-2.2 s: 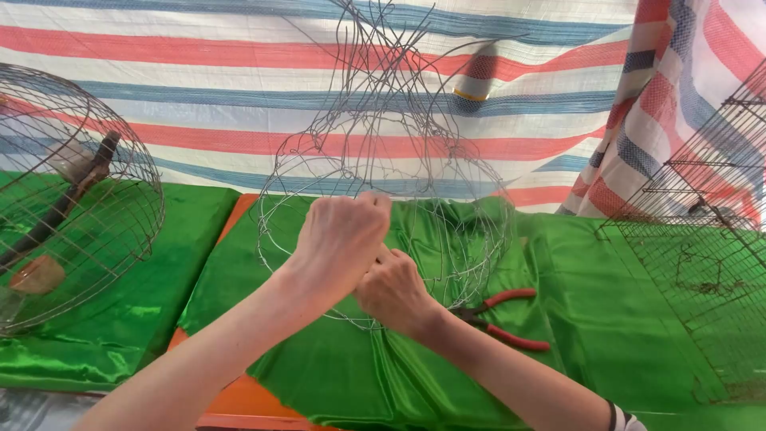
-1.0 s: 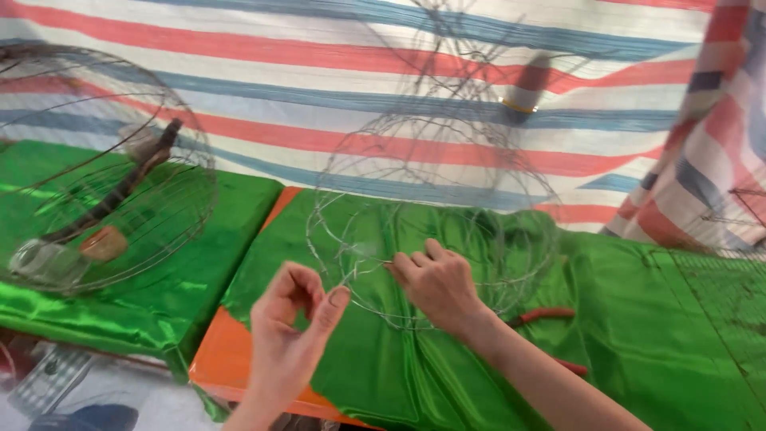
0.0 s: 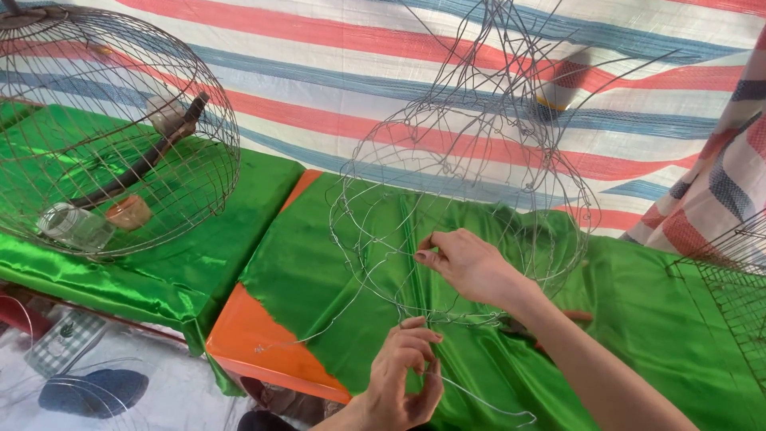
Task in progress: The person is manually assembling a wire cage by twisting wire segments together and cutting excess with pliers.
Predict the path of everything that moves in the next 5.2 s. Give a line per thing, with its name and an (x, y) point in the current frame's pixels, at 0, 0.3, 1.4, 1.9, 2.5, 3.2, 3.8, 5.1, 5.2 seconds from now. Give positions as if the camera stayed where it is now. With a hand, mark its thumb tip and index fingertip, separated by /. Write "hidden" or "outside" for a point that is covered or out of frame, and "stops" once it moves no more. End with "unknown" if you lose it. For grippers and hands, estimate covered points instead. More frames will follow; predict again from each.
bent silver wire segment: (405, 321) (392, 323) (403, 261) (407, 254) (409, 251) (394, 250) (394, 247) (403, 248) (404, 247)
left hand: (435, 366)/(426, 376) (417, 367)/(410, 376) (420, 275)/(409, 257) (417, 259)/(421, 254) (405, 248)/(420, 261) (403, 248)/(414, 253) (404, 245)/(415, 252) (404, 244)/(425, 253) (406, 244)/(427, 251)
right hand: (418, 258)/(420, 261) (418, 253)/(421, 257) (421, 254)/(423, 259) (424, 257)/(420, 244) (421, 256)/(410, 256) (559, 249)/(539, 235) (481, 291)/(473, 267) (494, 187)/(518, 147) (494, 186)/(515, 151)

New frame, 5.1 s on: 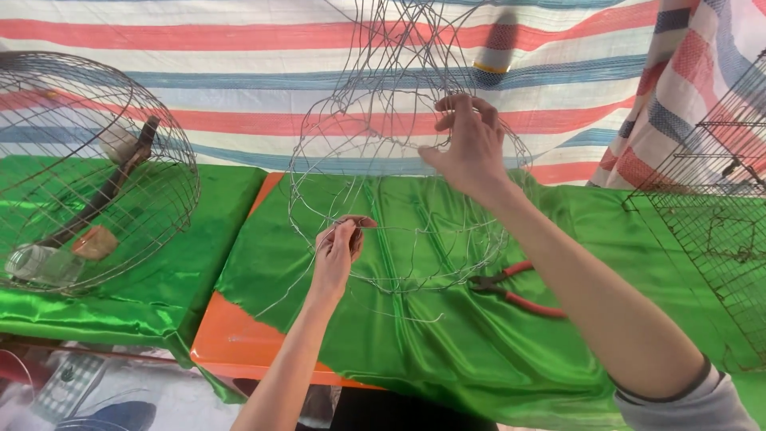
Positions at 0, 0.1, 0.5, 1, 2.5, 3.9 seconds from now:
unfinished silver wire cage: (407, 162) (406, 159) (403, 155) (398, 151) (384, 145) (403, 143)
bent silver wire segment: (352, 225) (352, 223) (349, 223) (354, 224) (361, 223) (384, 217)
left hand: (352, 221)/(374, 226) (353, 220)/(375, 224) (352, 220)/(374, 219) (354, 221)/(377, 214) (362, 222)/(385, 225) (384, 224)/(396, 209)
right hand: (425, 151)/(439, 109) (425, 150)/(437, 113) (418, 146)/(435, 108) (420, 155)/(452, 90) (413, 132)/(403, 128) (398, 220)/(384, 203)

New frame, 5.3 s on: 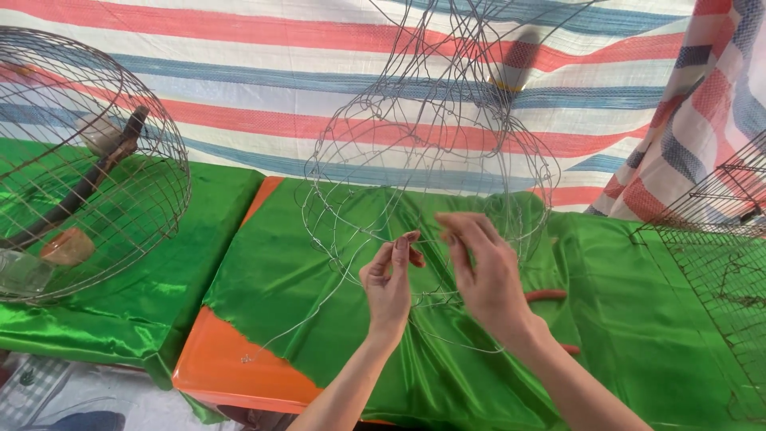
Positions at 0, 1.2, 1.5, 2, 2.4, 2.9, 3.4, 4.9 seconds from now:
unfinished silver wire cage: (431, 165) (448, 175) (448, 174) (445, 174) (442, 175) (439, 169) (440, 168) (428, 165)
bent silver wire segment: (401, 242) (415, 244) (417, 243) (418, 244) (413, 247) (419, 246) (418, 243) (414, 236)
left hand: (403, 241)/(420, 237) (416, 242)/(428, 237) (418, 242)/(429, 237) (419, 245)/(432, 243) (420, 241)/(428, 238) (421, 244)/(434, 255) (417, 242)/(429, 250) (412, 242)/(429, 237)
right hand: (453, 241)/(436, 218) (543, 265)/(528, 256) (504, 292)/(488, 283) (461, 293)/(444, 286) (430, 274)/(416, 260) (440, 247)/(412, 267) (434, 239)/(418, 266) (429, 206)/(414, 218)

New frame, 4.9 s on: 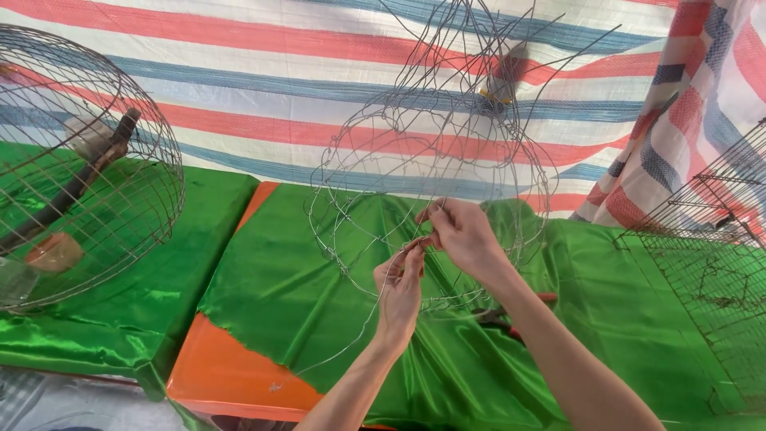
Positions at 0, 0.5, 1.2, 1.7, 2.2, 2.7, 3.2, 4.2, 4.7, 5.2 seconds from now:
unfinished silver wire cage: (433, 174) (434, 176) (439, 168) (438, 169) (446, 175) (445, 175) (443, 175) (450, 187) (447, 177) (448, 171)
red-handled pliers: (512, 321) (512, 321) (512, 321) (512, 321) (512, 321) (512, 321) (512, 321) (520, 323) (514, 322) (538, 326)
bent silver wire segment: (419, 242) (419, 246) (424, 230) (424, 238) (421, 245) (419, 244) (416, 245) (427, 257) (422, 256) (419, 258)
left hand: (418, 248)/(433, 243) (421, 247)/(441, 249) (423, 233)/(441, 253) (421, 239)/(440, 259) (414, 249)/(436, 253) (427, 262)/(418, 243) (431, 267)/(421, 242) (434, 262)/(440, 243) (428, 259)/(436, 240) (428, 262)/(429, 252)
right hand: (434, 213)/(419, 225) (438, 224)/(426, 226) (435, 207)/(413, 211) (438, 224)/(429, 230) (437, 220)/(426, 234) (439, 221)/(429, 229) (439, 220)/(430, 228) (530, 356)/(528, 303) (544, 335)/(513, 296) (554, 350)/(541, 348)

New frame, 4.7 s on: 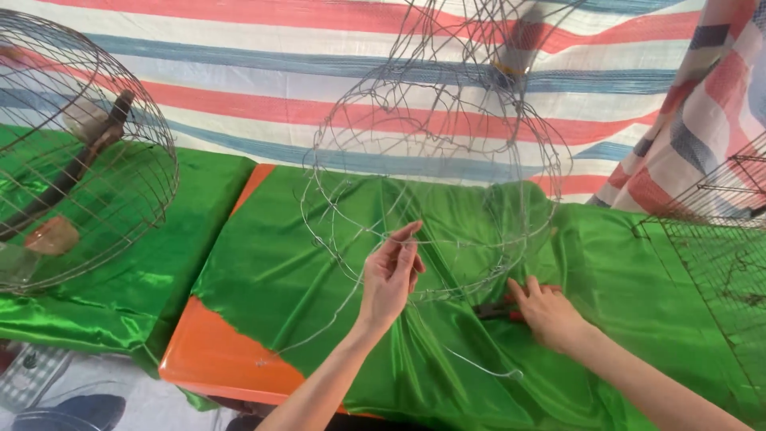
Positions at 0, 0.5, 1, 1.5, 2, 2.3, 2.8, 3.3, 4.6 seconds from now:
red-handled pliers: (515, 310) (530, 313) (458, 286) (447, 283) (441, 289) (441, 288) (437, 286) (434, 286) (435, 293)
left hand: (411, 247)/(420, 227) (410, 249)/(413, 239) (407, 253)/(408, 262) (410, 254)/(402, 267) (412, 262)/(401, 273) (408, 260)/(398, 269) (406, 256)/(391, 270) (405, 253)/(401, 264) (401, 264)/(410, 265)
right hand: (544, 326)/(514, 284) (546, 344)/(533, 342) (455, 304)/(451, 297) (439, 299)/(442, 309) (432, 303)/(442, 317) (431, 300)/(437, 312) (429, 298)/(442, 318) (423, 295)/(437, 320) (428, 307)/(423, 306)

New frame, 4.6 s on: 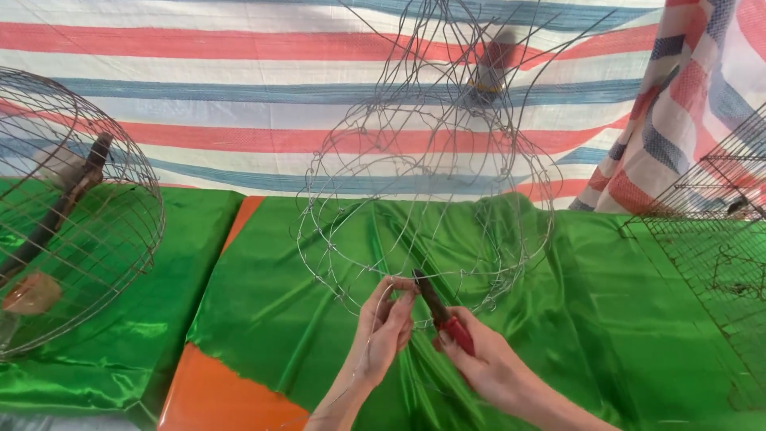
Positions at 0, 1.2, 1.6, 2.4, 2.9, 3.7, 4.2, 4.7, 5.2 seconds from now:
red-handled pliers: (449, 323) (442, 321) (445, 320) (480, 278) (469, 273) (464, 270) (464, 263) (469, 263) (511, 301)
bent silver wire segment: (407, 281) (403, 273) (406, 276) (415, 269) (414, 269) (411, 265) (410, 267) (416, 273) (425, 280)
left hand: (409, 295)/(418, 295) (407, 291)/(408, 270) (399, 293)/(407, 269) (416, 288)/(416, 264) (419, 287)/(417, 265) (411, 275)/(414, 265) (399, 284)/(410, 267) (397, 288)/(408, 269) (409, 287)/(414, 276)
right hand: (441, 336)/(434, 334) (433, 330)/(429, 321) (436, 331)/(431, 314) (495, 300)/(510, 291) (481, 292)/(507, 288) (465, 290)/(489, 308) (468, 284)/(490, 299) (470, 277)/(500, 295) (522, 327)/(530, 349)

